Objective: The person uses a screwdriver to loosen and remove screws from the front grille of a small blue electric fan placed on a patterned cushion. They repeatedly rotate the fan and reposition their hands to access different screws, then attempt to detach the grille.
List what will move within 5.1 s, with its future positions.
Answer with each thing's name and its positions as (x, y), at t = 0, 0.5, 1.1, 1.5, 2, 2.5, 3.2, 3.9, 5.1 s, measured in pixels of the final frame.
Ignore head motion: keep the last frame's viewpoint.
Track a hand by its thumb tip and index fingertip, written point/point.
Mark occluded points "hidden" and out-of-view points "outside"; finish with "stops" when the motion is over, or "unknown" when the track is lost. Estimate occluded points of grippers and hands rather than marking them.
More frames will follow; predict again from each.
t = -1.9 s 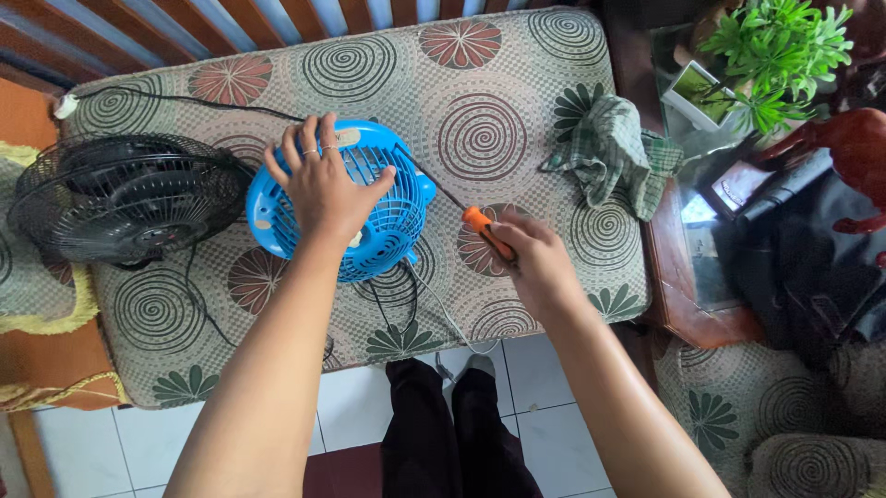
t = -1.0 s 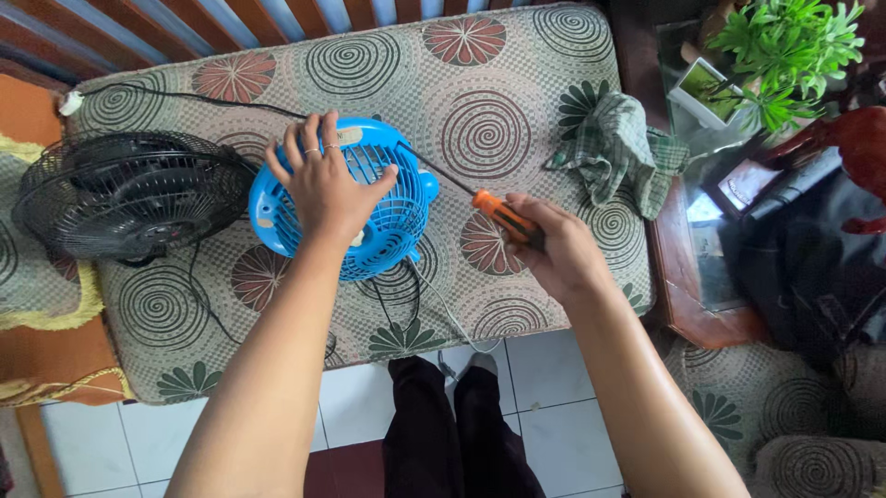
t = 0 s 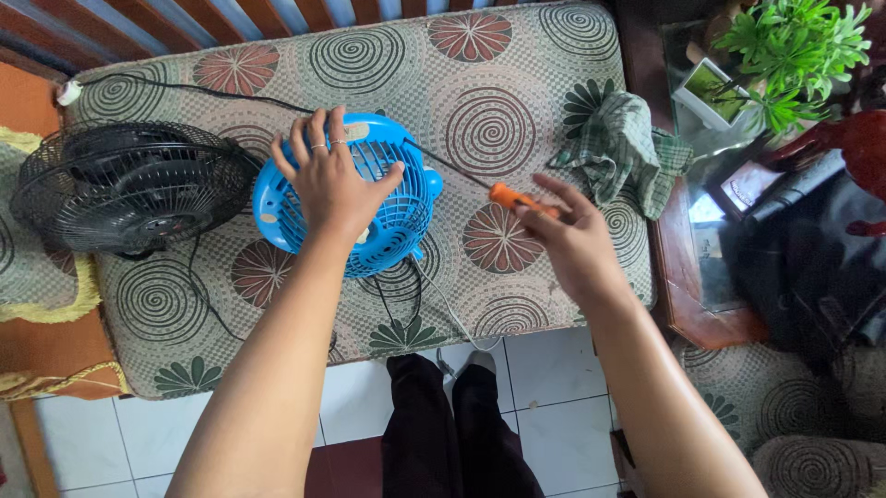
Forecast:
small blue electric fan: (349, 196) (346, 195) (342, 201) (352, 228) (414, 252) (410, 265) (418, 260) (407, 205) (386, 226)
orange-handled screwdriver: (500, 192) (490, 204) (538, 210) (515, 207) (524, 209) stops
left hand: (397, 168)/(336, 107) (395, 167)/(336, 106) (382, 179)/(328, 114) (387, 225)/(327, 149) (436, 243)/(413, 202) (446, 293)/(395, 257) (306, 363)/(315, 278) (340, 106)/(368, 160) (367, 162)/(356, 184)
right hand: (527, 213)/(530, 187) (515, 224)/(525, 218) (554, 234)/(558, 226) (522, 228)/(514, 230) (469, 217)/(476, 213) (461, 268)/(478, 245) (585, 157)/(474, 174) (516, 144)/(570, 151) (399, 206)/(417, 197)

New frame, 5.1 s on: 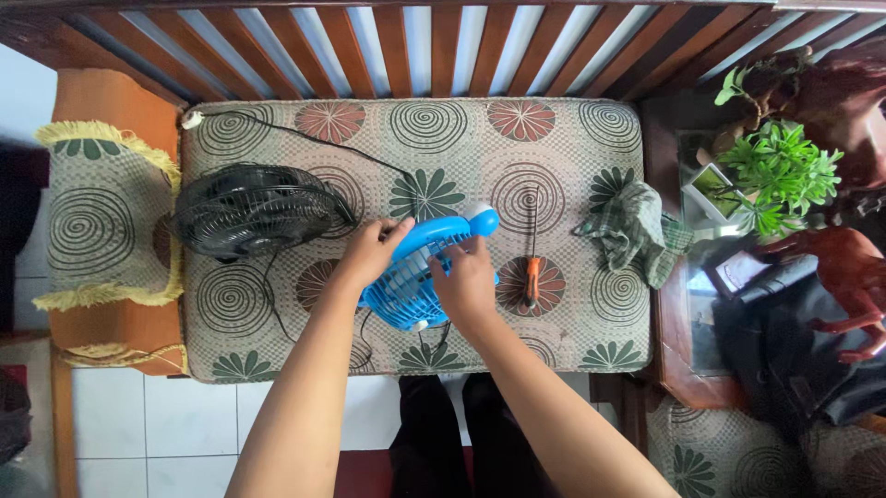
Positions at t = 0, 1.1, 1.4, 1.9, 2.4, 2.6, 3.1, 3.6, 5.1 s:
small blue electric fan: (419, 271) (420, 277) (417, 278) (419, 276) (417, 287) (421, 291) (424, 290) (427, 279) (429, 252)
left hand: (413, 225)/(400, 236) (435, 223)/(420, 228) (435, 234)/(427, 233) (416, 251)/(418, 243) (418, 263)/(438, 247) (421, 266)/(426, 234) (430, 258)/(433, 239) (431, 239)/(431, 231) (413, 187)/(420, 191)
right hand: (432, 259)/(445, 254) (437, 262)/(447, 255) (434, 269)/(445, 261) (433, 269)/(444, 260) (438, 283)/(446, 274) (442, 290)/(450, 278) (450, 289)/(456, 277) (449, 270)/(460, 261) (569, 280)/(553, 272)

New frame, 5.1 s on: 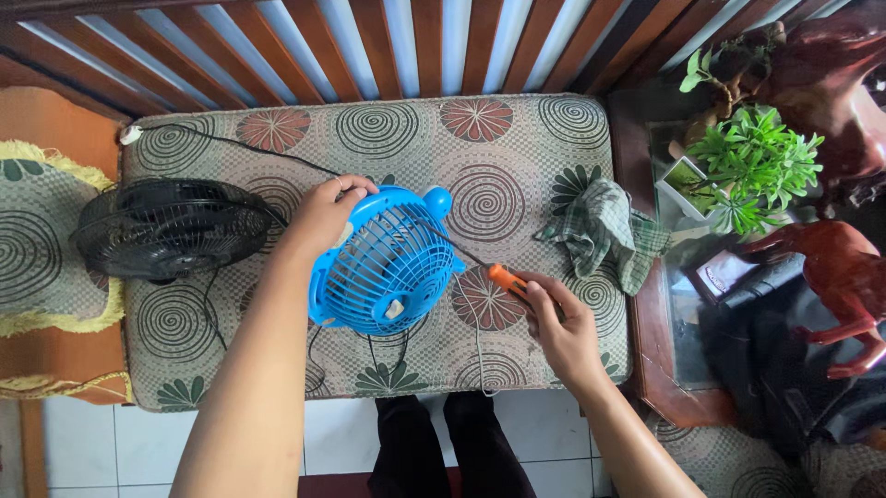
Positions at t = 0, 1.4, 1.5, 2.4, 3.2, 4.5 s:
small blue electric fan: (385, 260) (390, 265) (389, 265) (390, 269) (387, 267) (359, 263)
orange-handled screwdriver: (496, 273) (492, 266) (495, 261) (496, 272) (487, 266) (505, 254)
left hand: (364, 191)/(373, 194) (374, 196)/(384, 198) (375, 197)/(385, 198) (376, 217)/(391, 202) (374, 229)/(382, 202) (326, 225)/(338, 204)
right hand: (532, 287)/(516, 278) (518, 289)/(525, 267) (520, 293)/(535, 262) (529, 299)/(531, 282) (517, 301)/(528, 275) (528, 282)/(529, 279)

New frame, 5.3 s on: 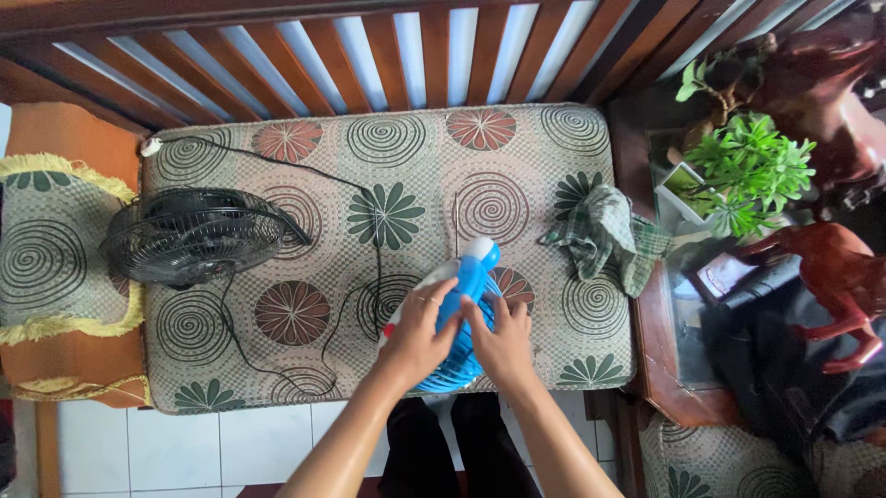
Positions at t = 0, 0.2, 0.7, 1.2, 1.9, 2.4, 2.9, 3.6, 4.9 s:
small blue electric fan: (446, 324) (441, 329) (436, 337) (415, 322) (349, 278) (359, 272) (357, 281) (351, 275) (363, 267)
orange-handled screwdriver: (457, 228) (457, 228) (457, 228) (457, 228) (457, 228) (457, 228) (457, 228) (451, 233) (393, 195)
left hand: (462, 315)/(452, 277) (467, 331)/(451, 291) (455, 340)/(441, 308) (399, 297)/(404, 280) (287, 229)/(290, 229) (310, 230)/(300, 225) (302, 249)/(299, 239) (346, 235)/(314, 225) (417, 279)/(357, 239)
right hand: (465, 307)/(486, 297) (479, 323)/(490, 316) (466, 343)/(483, 331) (466, 310)/(465, 293) (435, 284)/(437, 279) (431, 275)/(429, 275) (445, 312)/(478, 296) (506, 274)/(501, 277) (477, 255)/(489, 240)

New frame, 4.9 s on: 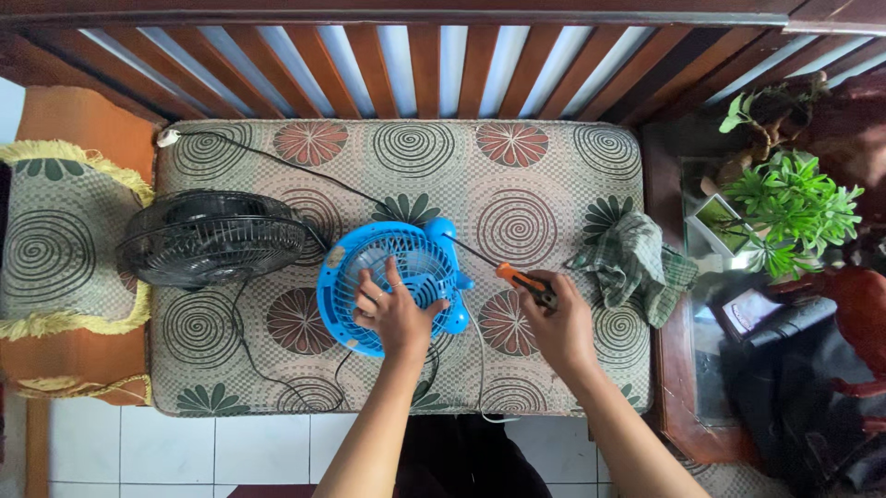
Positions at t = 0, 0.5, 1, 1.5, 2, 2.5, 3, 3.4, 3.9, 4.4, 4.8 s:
small blue electric fan: (392, 288) (403, 284) (404, 284) (399, 288) (398, 276) (394, 279) (390, 279) (391, 272) stops
orange-handled screwdriver: (504, 270) (487, 252) (483, 238) (490, 261) (472, 275) (446, 280) (426, 268) (420, 228) (386, 220) (388, 230) (373, 223)
left hand: (446, 304)/(388, 259) (465, 304)/(422, 250) (465, 303)/(421, 249) (459, 307)/(415, 254) (408, 308)/(417, 265) (407, 314)/(415, 269) (414, 320)/(412, 271) (411, 309)/(412, 267) stops
right hand: (521, 292)/(533, 275) (526, 254)/(509, 241) (511, 234)/(529, 224) (510, 251)/(513, 231) (482, 232)/(473, 223) (468, 233)/(495, 198) (471, 224)/(494, 228) (468, 218)/(498, 214) (456, 231)/(463, 212) (466, 237)/(470, 218) (460, 222)/(509, 212)

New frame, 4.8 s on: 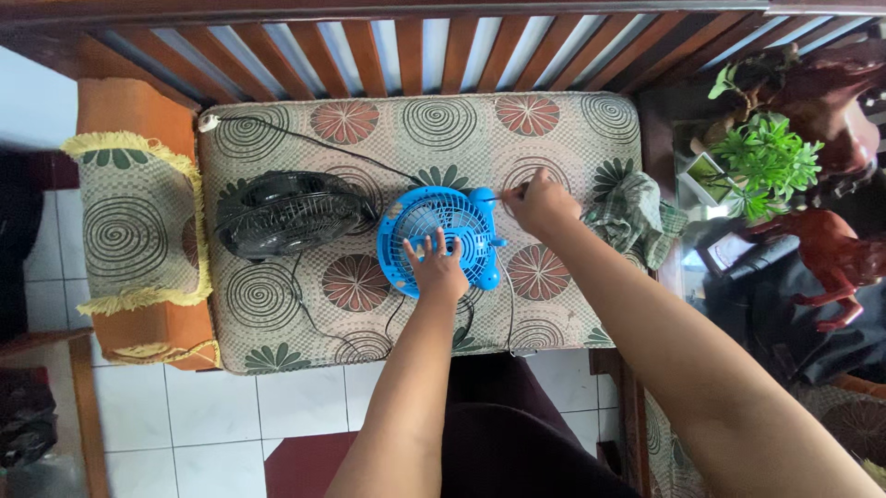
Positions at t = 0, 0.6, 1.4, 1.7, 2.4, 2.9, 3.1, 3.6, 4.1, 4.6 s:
orange-handled screwdriver: (504, 196) (496, 199) (493, 203) (494, 199) (495, 200) (495, 203) (494, 205) (493, 198) (489, 204) (523, 184)
left hand: (454, 274)/(455, 239) (448, 264)/(453, 238) (444, 261)/(446, 236) stops
right hand: (504, 197)/(543, 187) (494, 196)/(524, 176) (495, 203)/(496, 193) (495, 196)/(501, 181) (491, 198)/(532, 156) (494, 200)/(529, 152) (495, 203)/(525, 167) (488, 205)/(518, 183) (491, 208)/(513, 170) (546, 191)/(532, 168)

